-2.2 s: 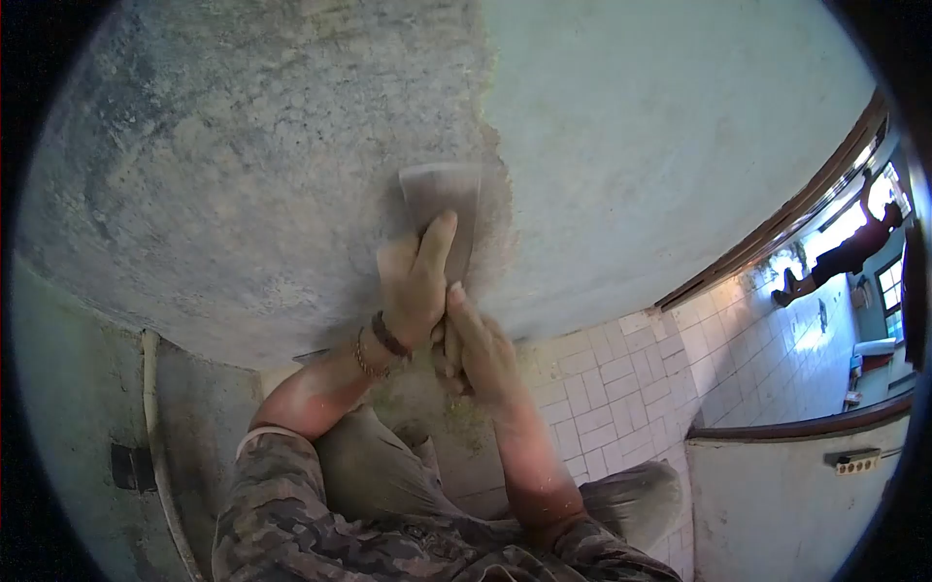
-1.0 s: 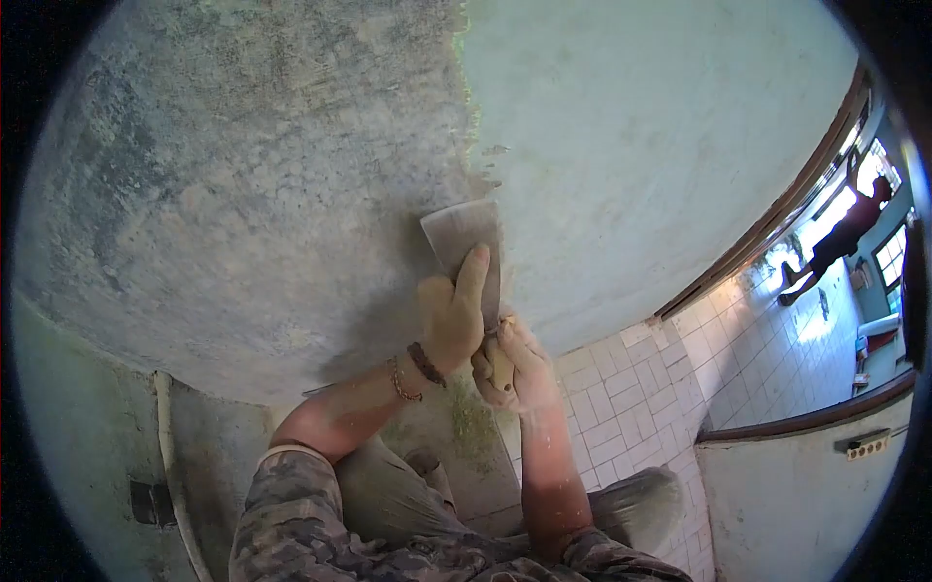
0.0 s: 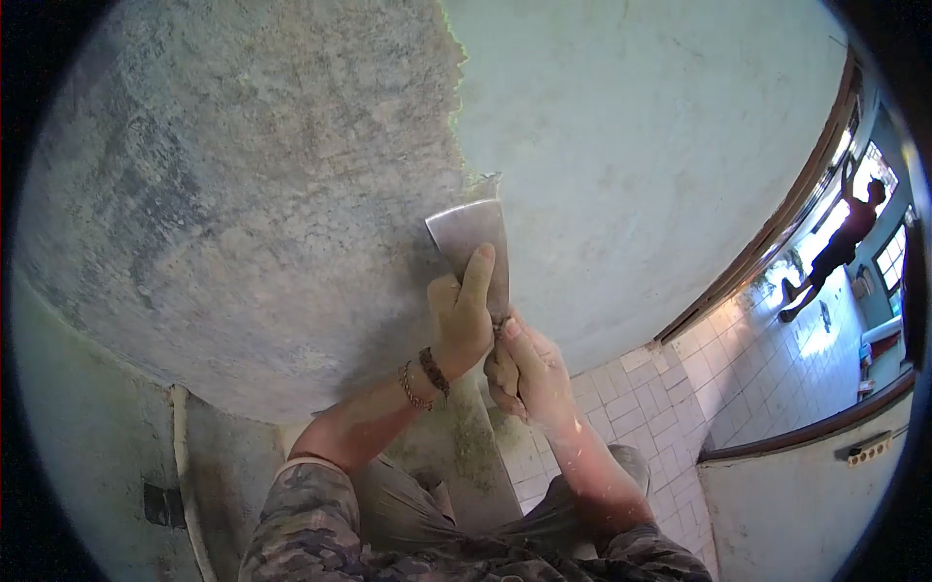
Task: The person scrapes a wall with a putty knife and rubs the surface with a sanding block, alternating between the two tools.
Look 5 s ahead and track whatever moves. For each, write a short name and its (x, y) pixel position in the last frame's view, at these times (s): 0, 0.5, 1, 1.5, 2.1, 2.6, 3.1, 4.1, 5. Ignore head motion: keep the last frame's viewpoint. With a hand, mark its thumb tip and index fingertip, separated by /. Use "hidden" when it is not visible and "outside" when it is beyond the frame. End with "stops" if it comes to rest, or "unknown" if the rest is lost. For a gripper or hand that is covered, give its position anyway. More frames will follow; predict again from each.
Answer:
putty knife with wooden handle: (488, 288) (491, 237) (482, 292) (494, 243) (488, 237) (498, 110) (482, 196) (517, 97) (472, 117)
left hand: (485, 230)/(491, 283) (494, 221)/(498, 223) (480, 236)/(496, 265) (485, 190)/(498, 241) (484, 176)/(497, 183) (475, 58)/(492, 112) (471, 164)/(474, 198) (494, 46)/(512, 104) (462, 33)/(472, 95)
right hand: (513, 311)/(485, 290) (522, 282)/(485, 285) (505, 315)/(480, 314) (525, 284)/(490, 298) (532, 257)/(491, 283) (543, 166)/(498, 219) (520, 234)/(475, 254) (555, 150)/(496, 166) (514, 142)/(460, 184)

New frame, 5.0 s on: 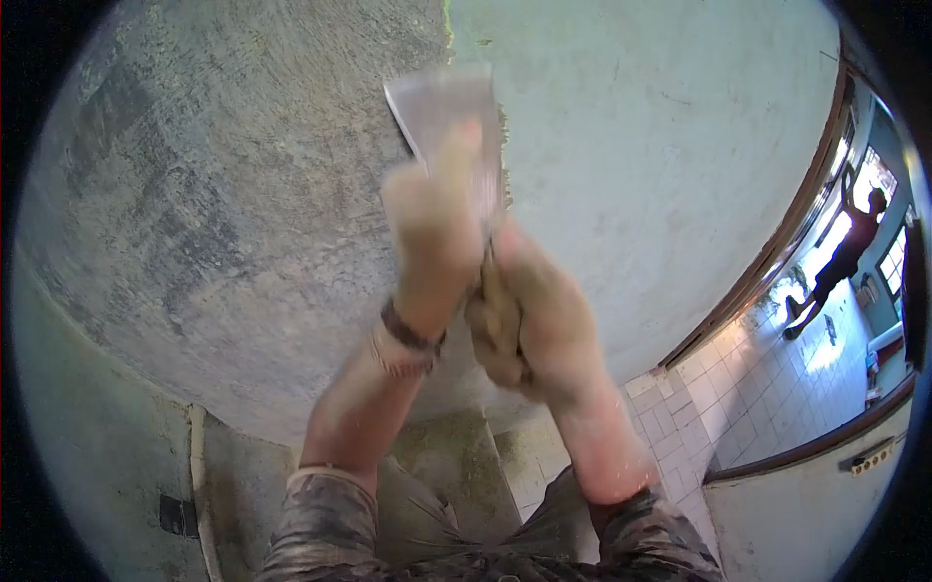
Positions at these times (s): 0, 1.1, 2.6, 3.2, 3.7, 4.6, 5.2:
putty knife with wooden handle: (479, 198) (482, 188) (541, 84) (571, 105) (576, 21) (562, 12) outside
left hand: (470, 122)/(479, 174) (458, 113)/(480, 143) (522, 28)/(534, 59) (564, 26)/(566, 81) outside/(569, 20) outside outside
right hand: (513, 221)/(469, 254) (525, 211)/(490, 260) (573, 114)/(542, 173) (604, 122)/(561, 165) (616, 47)/(576, 100) outside/(555, 38) outside

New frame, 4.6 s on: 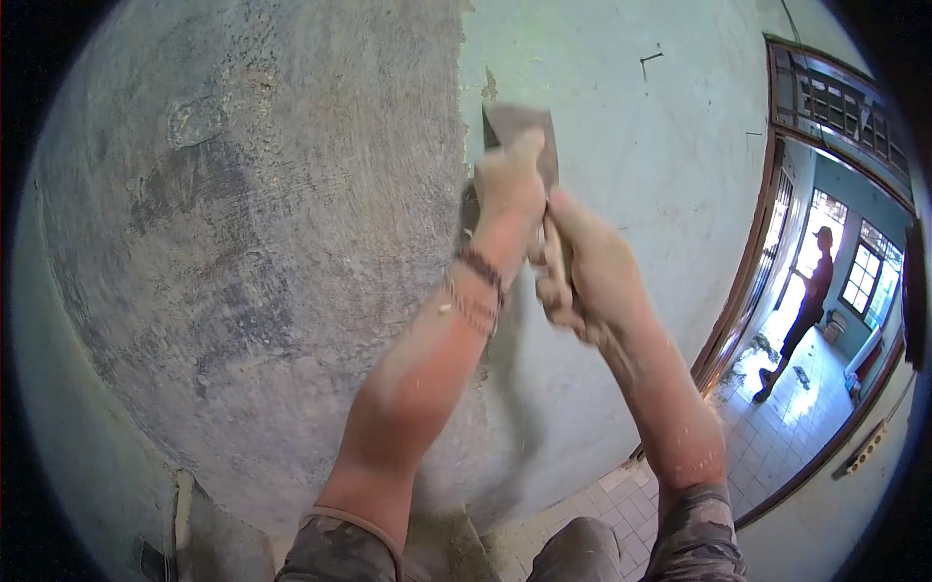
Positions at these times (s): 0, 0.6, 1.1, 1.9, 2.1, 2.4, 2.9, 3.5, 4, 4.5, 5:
putty knife with wooden handle: (542, 192) (554, 149) (544, 89) (499, 447) (510, 432) (504, 327) (498, 293) (503, 262) (508, 255) (505, 232) (500, 225)
left hand: (535, 128)/(538, 144) (544, 82)/(545, 110) (532, 38)/(533, 71) (494, 433)/(476, 459) (489, 402)/(492, 381) (503, 335)/(527, 295) (493, 263)/(515, 226) (497, 246)/(521, 213) (493, 223)/(520, 192) (490, 211)/(519, 182) (489, 191)/(515, 163)
right hand: (559, 187)/(540, 220) (569, 141)/(563, 178) (549, 84)/(549, 120) (519, 457)/(507, 471) (520, 442)/(498, 442) (523, 354)/(504, 313) (522, 299)/(509, 253) (529, 278)/(507, 237) (539, 266)/(516, 234) (532, 248)/(511, 214) (527, 228)/(514, 196)

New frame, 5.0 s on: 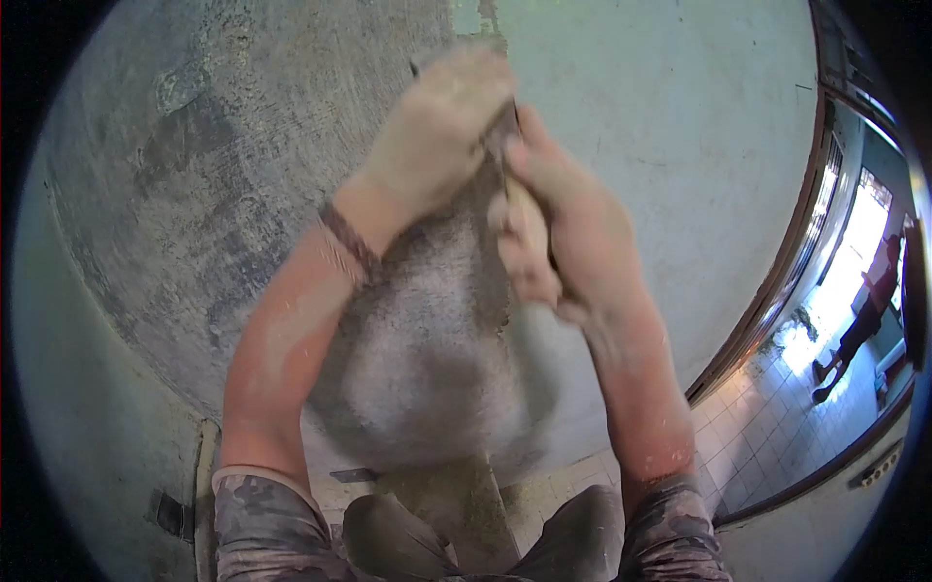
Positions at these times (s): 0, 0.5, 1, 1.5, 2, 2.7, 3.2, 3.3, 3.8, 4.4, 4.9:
putty knife with wooden handle: (499, 145) (504, 118) (491, 76) (491, 113) (480, 12) (488, 17) (492, 52) (490, 10) (488, 45) (509, 221) (469, 85)
left hand: (488, 109)/(514, 76) (479, 85)/(518, 52) (477, 64)/(502, 28) (461, 72)/(506, 36) (462, 8)/outside (470, 15)/outside (465, 29)/outside (463, 13)/outside (456, 11)/outside (498, 181)/(527, 150) (432, 75)/(482, 34)
right hand: (522, 143)/(518, 114) (524, 115)/(508, 94) (515, 86)/(509, 69) (511, 94)/(504, 79) (507, 15)/(498, 7) (502, 15)/(498, 14) (515, 41)/(508, 34) (517, 18)/(506, 15) (501, 27)/(499, 19) (522, 230)/(524, 187) (494, 111)/(493, 86)

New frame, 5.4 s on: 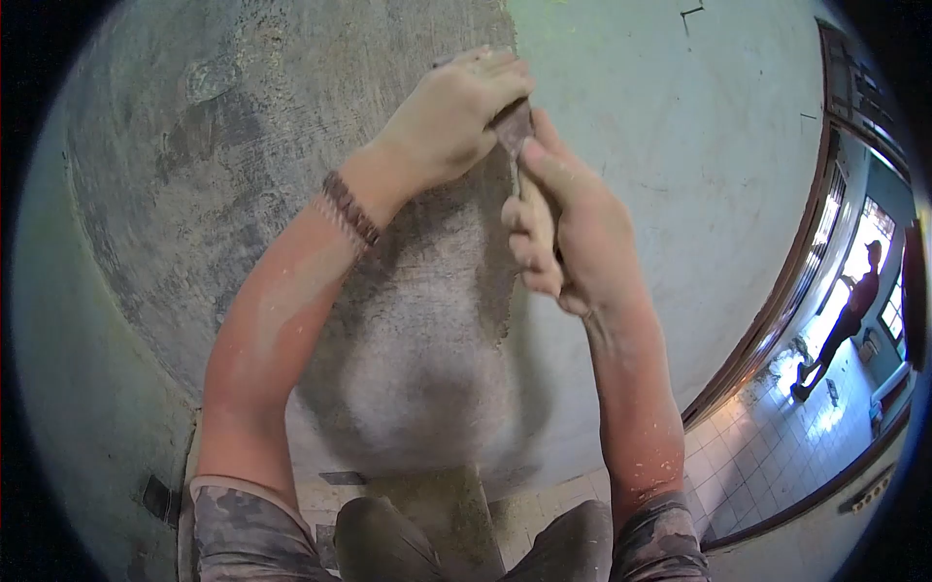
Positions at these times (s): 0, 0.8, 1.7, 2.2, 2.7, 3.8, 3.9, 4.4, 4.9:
putty knife with wooden handle: (513, 138) (520, 144) (511, 173) (498, 206) (490, 194) (487, 207) (488, 207) (486, 206) (489, 229)
left hand: (488, 106)/(536, 76) (498, 105)/(539, 74) (503, 148)/(528, 116) (489, 176)/(513, 146) (472, 169)/(508, 136) (468, 174)/(506, 141) (466, 175)/(505, 142) (467, 175)/(507, 140) (474, 184)/(510, 154)
right hand: (536, 144)/(533, 118) (545, 140)/(533, 117) (531, 192)/(522, 169) (520, 232)/(509, 198) (514, 218)/(505, 185) (516, 221)/(506, 188) (516, 222)/(506, 187) (515, 219)/(505, 187) (514, 239)/(504, 203)

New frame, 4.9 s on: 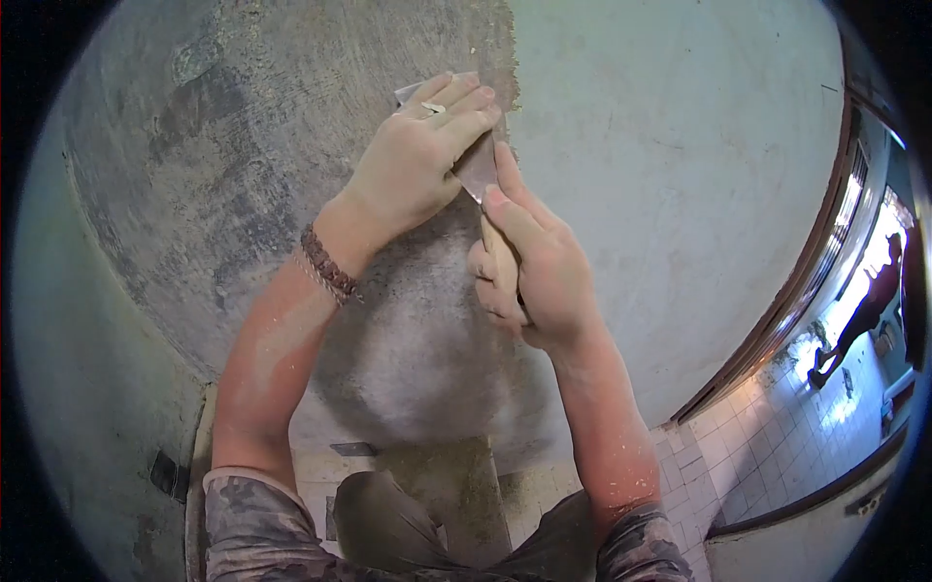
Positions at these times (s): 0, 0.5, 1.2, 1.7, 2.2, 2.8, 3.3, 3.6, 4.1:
putty knife with wooden handle: (478, 180) (636, 455) (505, 464) (511, 484) (495, 475) (504, 485) (497, 476) (474, 476) (427, 476)
dark gray sandpaper piece: (354, 450) (354, 450) (354, 450) (354, 450) (366, 444) (370, 444) (313, 442) (276, 110) (407, 110)
left hand: (462, 134)/(497, 99) (453, 441)/(460, 416) (354, 476)/(344, 473) (391, 461)/(372, 454) (372, 446)/(372, 445) (374, 447)/(364, 444) (307, 441)/(300, 436) (265, 167)/(264, 114) (484, 145)/(451, 89)
right hand: (500, 187)/(495, 153) (635, 460)/(637, 438) (522, 478)/(503, 466) (518, 495)/(496, 489) (511, 480)/(503, 478) (516, 491)/(493, 489) (511, 480)/(484, 480) (480, 474)/(453, 478) (445, 474)/(425, 474)

